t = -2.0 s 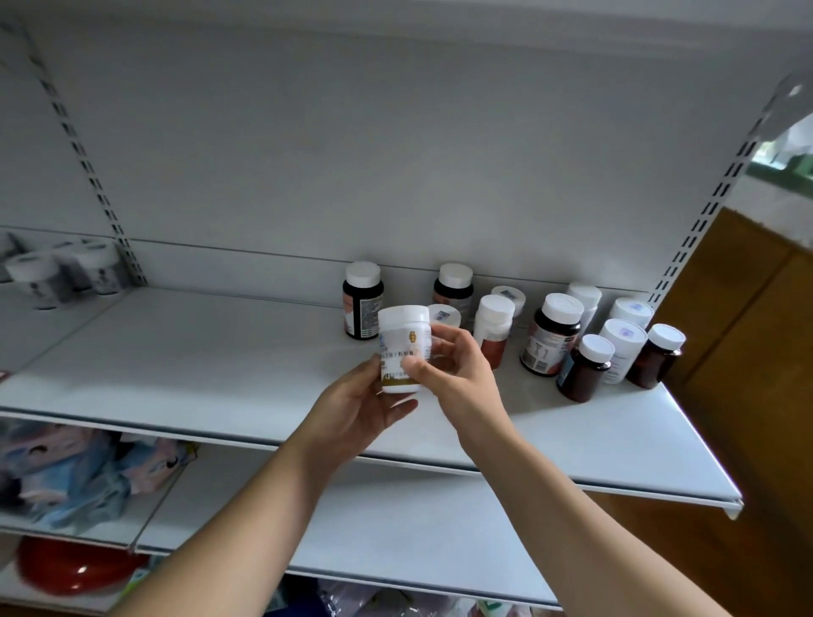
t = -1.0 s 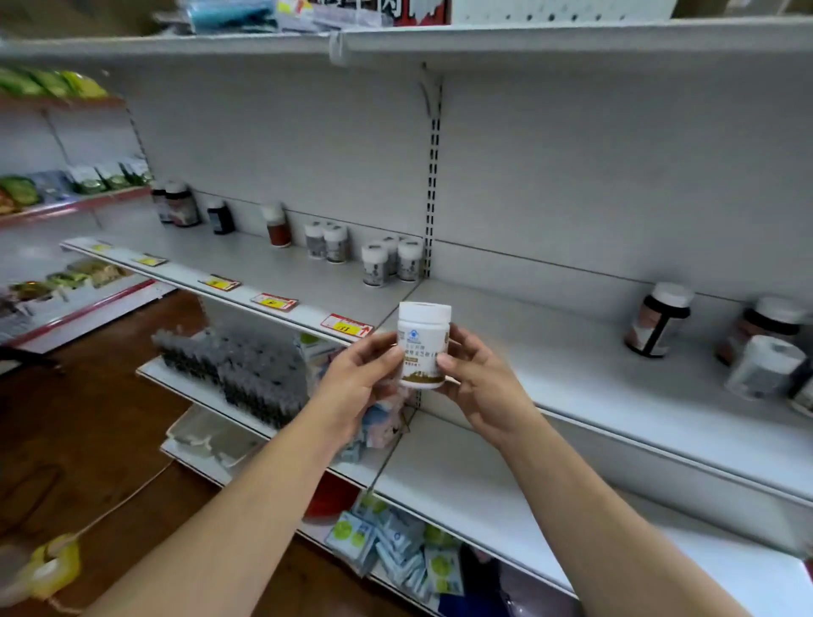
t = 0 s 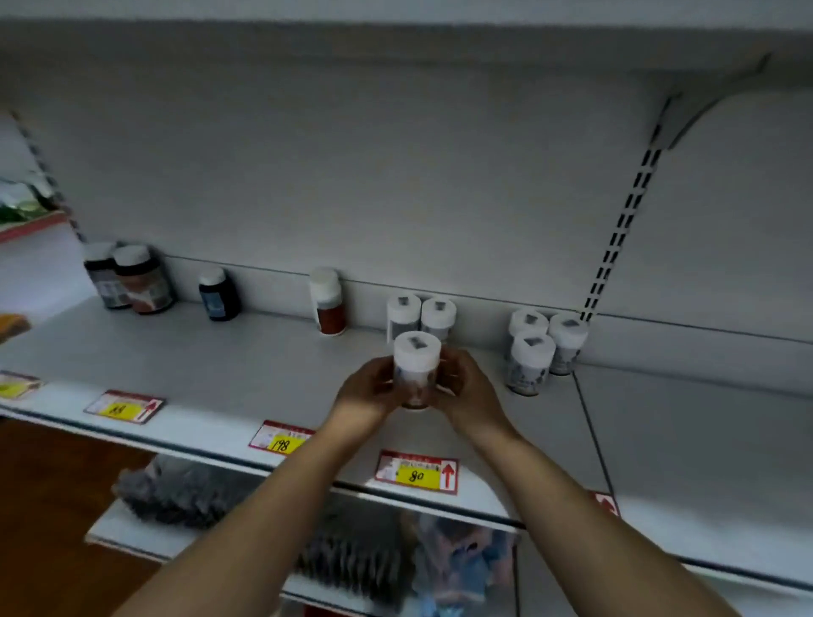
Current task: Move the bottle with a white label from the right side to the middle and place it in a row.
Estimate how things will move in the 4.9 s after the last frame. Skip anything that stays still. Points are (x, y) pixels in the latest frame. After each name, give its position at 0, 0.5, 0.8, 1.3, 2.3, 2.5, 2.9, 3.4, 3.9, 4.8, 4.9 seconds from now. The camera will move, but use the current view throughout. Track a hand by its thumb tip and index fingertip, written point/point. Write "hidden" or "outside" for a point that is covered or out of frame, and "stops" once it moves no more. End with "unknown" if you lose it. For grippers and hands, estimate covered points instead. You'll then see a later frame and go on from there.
white bottle with white and gold label: (415, 369) (396, 343) stops
left hand: (414, 388)/(408, 363) (389, 352)/(394, 336) (394, 351)/(396, 335) (377, 364)/(369, 338) outside outside outside outside outside outside outside
right hand: (412, 393)/(428, 355) (390, 360)/(406, 338) (389, 359)/(406, 336) (407, 371)/(425, 347) outside outside outside outside outside outside outside

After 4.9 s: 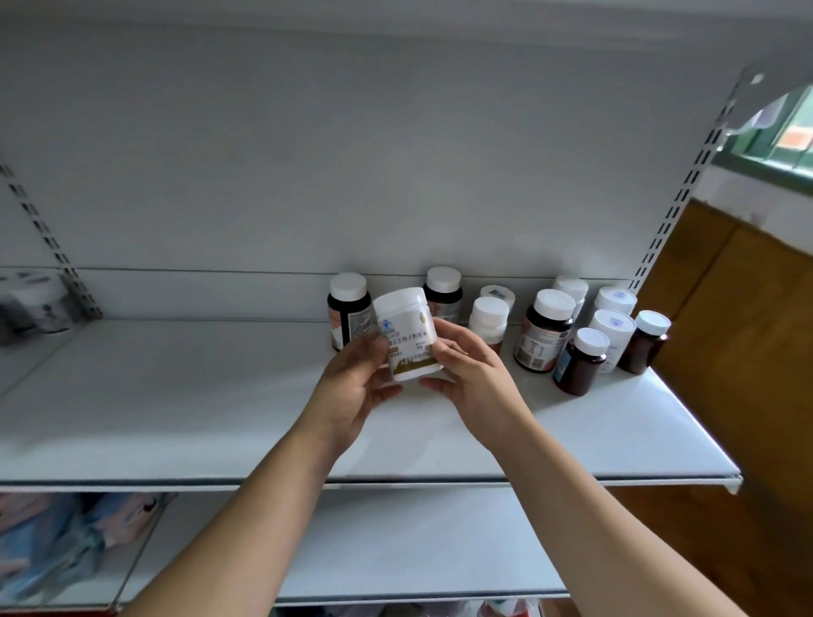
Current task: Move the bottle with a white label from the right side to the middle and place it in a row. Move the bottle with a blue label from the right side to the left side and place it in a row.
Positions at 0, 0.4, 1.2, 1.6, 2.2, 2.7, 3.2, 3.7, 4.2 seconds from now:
white bottle with white and gold label: (408, 333) (408, 341) (127, 401) outside outside outside outside stops
left hand: (386, 339)/(401, 330) (383, 340)/(410, 331) (96, 414)/(115, 394) outside outside outside outside outside outside
right hand: (428, 346)/(421, 322) (418, 364)/(420, 324) (160, 422)/(142, 384) outside outside outside outside outside outside

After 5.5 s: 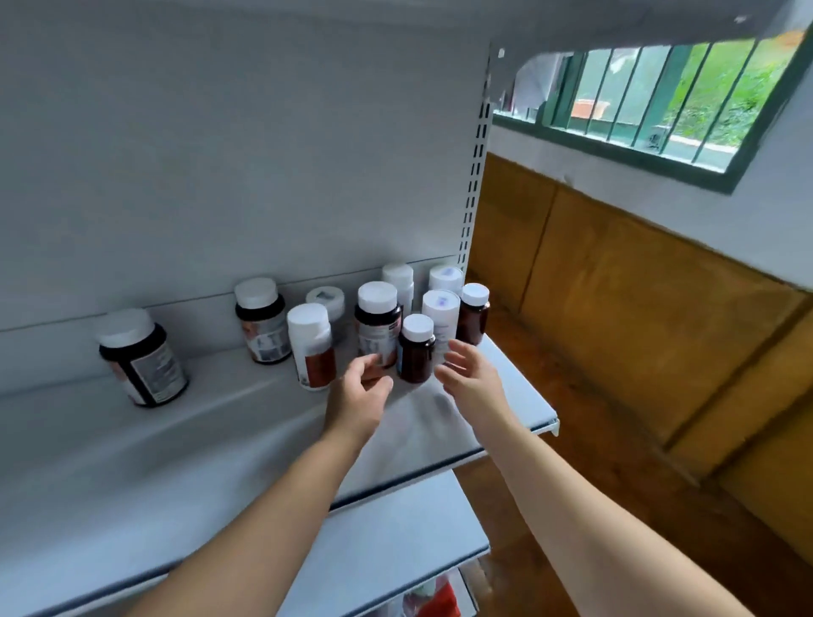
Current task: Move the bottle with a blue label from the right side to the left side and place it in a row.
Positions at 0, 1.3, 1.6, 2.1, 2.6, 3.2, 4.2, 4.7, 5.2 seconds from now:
small dark bottle with blue label: (415, 349) (376, 344) (365, 349) (339, 362) (206, 438) hidden hidden hidden hidden
left hand: (388, 377)/(381, 355) (371, 368)/(365, 346) (368, 373)/(351, 349) (338, 381)/(326, 364) (202, 462)/(197, 431) unknown
right hand: (433, 369)/(442, 344) (392, 333)/(367, 327) (377, 343)/(356, 336) (360, 349)/(331, 353) (237, 419)/(217, 403) unknown

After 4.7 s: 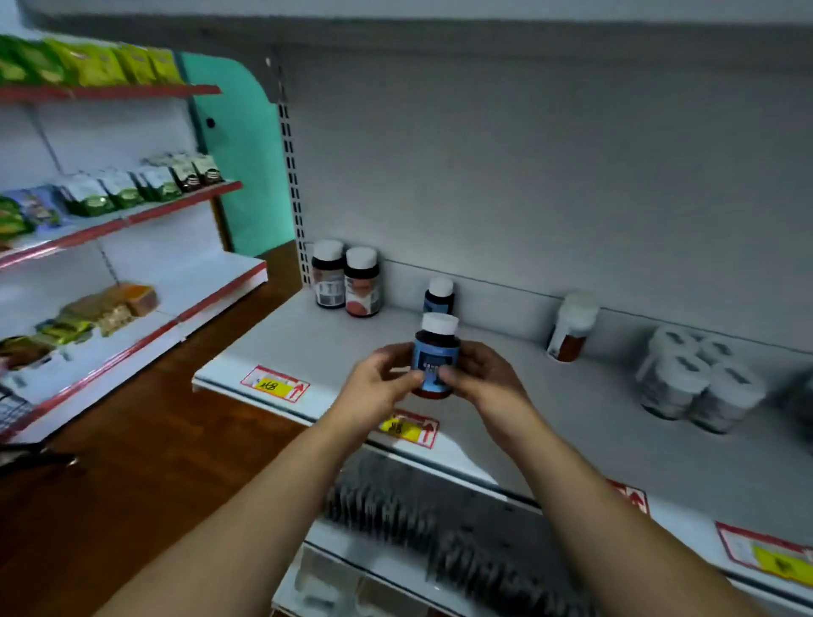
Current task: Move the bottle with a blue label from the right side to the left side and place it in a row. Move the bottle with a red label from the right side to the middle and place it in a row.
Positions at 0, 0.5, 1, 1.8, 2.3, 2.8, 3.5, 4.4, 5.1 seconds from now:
small dark bottle with blue label: (436, 356) (465, 333) (468, 313) stops
left hand: (422, 372)/(420, 343) (456, 347)/(463, 327) (457, 339)/(464, 313) (543, 391)/(551, 365) outside unknown
right hand: (436, 371)/(442, 346) (464, 351)/(474, 326) (469, 331)/(479, 308) (577, 387)/(588, 373) outside unknown

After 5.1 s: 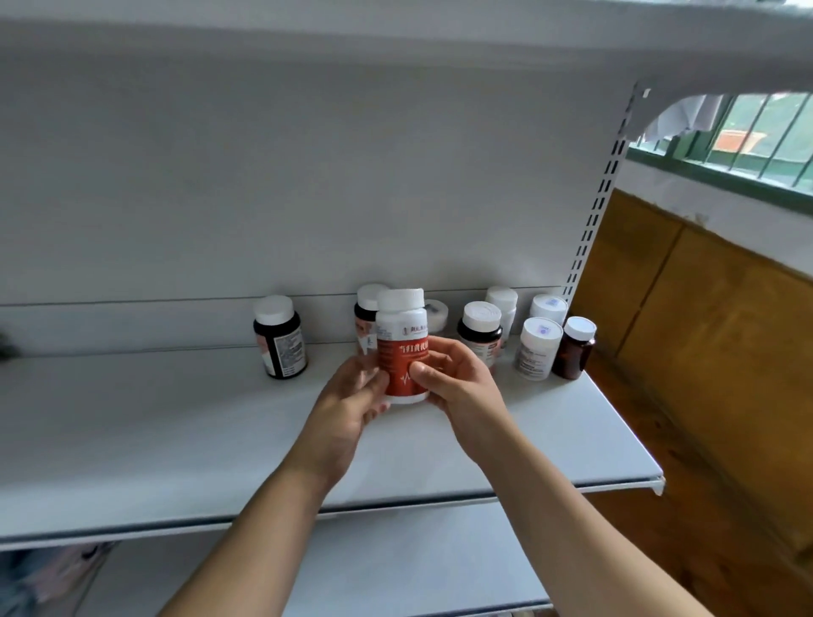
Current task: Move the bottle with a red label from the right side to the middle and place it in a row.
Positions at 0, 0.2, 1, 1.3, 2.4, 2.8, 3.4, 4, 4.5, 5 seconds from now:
white bottle with red label: (403, 346) (403, 347) (348, 363) (222, 405) hidden outside outside outside outside outside
left hand: (399, 375)/(394, 356) (396, 374)/(400, 350) (336, 397)/(331, 373) (205, 444)/(199, 427) unknown
right hand: (409, 370)/(411, 343) (407, 368)/(411, 342) (369, 384)/(348, 359) (256, 427)/(227, 402) unknown

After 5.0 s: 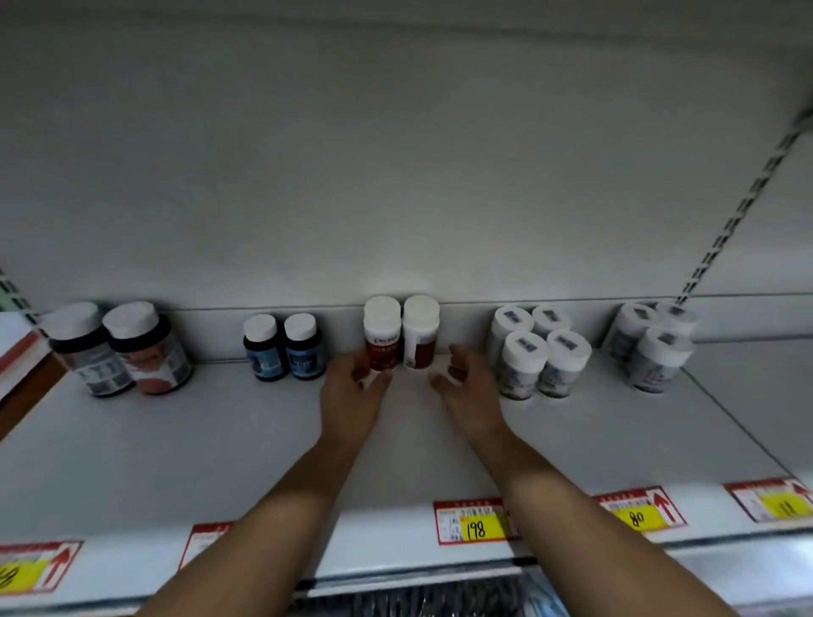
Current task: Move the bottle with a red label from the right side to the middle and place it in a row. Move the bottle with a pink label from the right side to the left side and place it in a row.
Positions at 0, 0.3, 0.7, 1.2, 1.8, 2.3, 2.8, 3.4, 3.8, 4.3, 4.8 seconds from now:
left hand: (387, 368)/(370, 347) (484, 401)/(463, 376) outside outside outside outside outside outside outside outside outside
right hand: (428, 374)/(449, 345) (513, 413)/(522, 379) outside outside outside outside outside outside outside outside outside

